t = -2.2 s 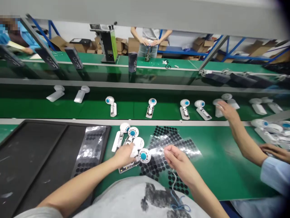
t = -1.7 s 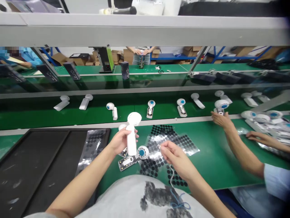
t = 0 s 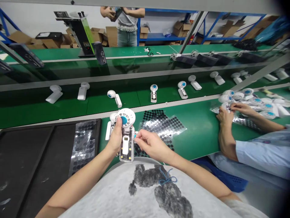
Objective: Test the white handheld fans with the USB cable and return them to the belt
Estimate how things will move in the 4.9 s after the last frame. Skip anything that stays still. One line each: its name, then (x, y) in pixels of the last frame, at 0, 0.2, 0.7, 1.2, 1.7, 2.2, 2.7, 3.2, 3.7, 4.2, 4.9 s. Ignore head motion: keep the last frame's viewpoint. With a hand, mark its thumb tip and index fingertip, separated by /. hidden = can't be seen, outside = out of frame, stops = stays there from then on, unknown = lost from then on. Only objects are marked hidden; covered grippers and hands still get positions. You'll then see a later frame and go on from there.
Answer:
white USB cable: (135, 138) (134, 139) (131, 139) (146, 130) (149, 125) (148, 120) (135, 123) (134, 129) (135, 129) (135, 130) (139, 129)
white handheld fan: (127, 135) (125, 135) (122, 132) (99, 94) (112, 90) stops
white handheld fan: (83, 91) (83, 91) (83, 91) (83, 91) (101, 72) (97, 55) (120, 108) (127, 119) (128, 120) (129, 121) (118, 108)
left hand: (119, 117)/(132, 127) (122, 118)/(131, 129) (130, 126)/(131, 127) (107, 96)/(106, 97) (103, 90)/(94, 88) (93, 86)/(97, 87) (126, 108)/(127, 113) (137, 117)/(135, 120) (137, 117)/(136, 122) (137, 117)/(137, 122) (127, 110)/(125, 112)
right hand: (136, 139)/(137, 144) (135, 140)/(136, 144) (132, 142)/(135, 145) (145, 128)/(148, 133) (148, 124)/(151, 129) (148, 120)/(149, 124) (137, 124)/(137, 128) (135, 129)/(136, 133) (137, 129)/(138, 134) (136, 130)/(138, 134) (140, 129)/(143, 133)

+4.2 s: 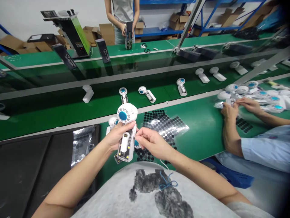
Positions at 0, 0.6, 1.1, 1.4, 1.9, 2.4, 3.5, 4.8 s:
white USB cable: (135, 137) (140, 135) (149, 131) (151, 126) (155, 117) (165, 152) (140, 141) hidden
white handheld fan: (127, 133) (114, 121) (103, 101) (110, 101) stops
white handheld fan: (88, 93) (88, 93) (88, 93) (91, 69) (129, 107) (150, 143) (132, 134) hidden
left hand: (137, 124)/(137, 128) (126, 115)/(123, 116) (107, 98)/(106, 99) (104, 93)/(101, 93) (121, 125)/(127, 118) (154, 158)/(155, 142) (137, 127)/(135, 119) unknown
right hand: (136, 138)/(138, 142) (141, 134)/(144, 139) (149, 129)/(152, 136) unknown

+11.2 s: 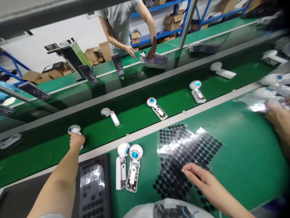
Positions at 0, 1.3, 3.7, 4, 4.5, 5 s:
white USB cable: (183, 171) (165, 200) (185, 176) (175, 186) (171, 208) (172, 209)
white handheld fan: (76, 134) (129, 119) stops
white handheld fan: (121, 165) (151, 189) (94, 134) stops
white handheld fan: (134, 168) hidden hidden (141, 181) (164, 213) outside
left hand: (88, 129)/(80, 127) (156, 174)/(151, 165) unknown
right hand: (184, 170)/(184, 176) (169, 204)/(168, 205) (186, 174)/(185, 177) (178, 188)/(176, 188) (175, 211)/(176, 216) (174, 210)/(176, 211)

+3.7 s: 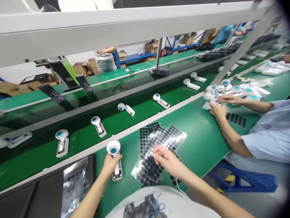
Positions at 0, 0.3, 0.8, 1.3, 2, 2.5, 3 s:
white USB cable: (153, 154) (142, 158) (139, 171) (141, 174) (149, 160) (152, 157) (155, 155)
white handheld fan: hidden (119, 159) (130, 168) (134, 171) (90, 158) (48, 149) (51, 147)
right hand: (153, 152)/(154, 156) (144, 158)/(144, 160) (141, 172)/(142, 175) (141, 174)/(143, 175) (146, 166)/(149, 168) unknown

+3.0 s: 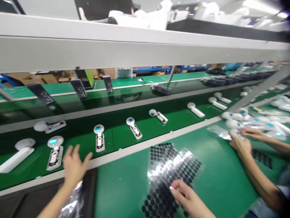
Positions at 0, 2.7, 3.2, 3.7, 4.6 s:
white USB cable: (171, 188) (235, 211) (217, 198) (182, 192) (160, 204)
white handheld fan: (17, 155) hidden hidden hidden (163, 208)
right hand: (171, 189)/(173, 194) (228, 205)/outside (212, 193)/(218, 203) (185, 191)/(181, 192) (163, 205)/(166, 211)

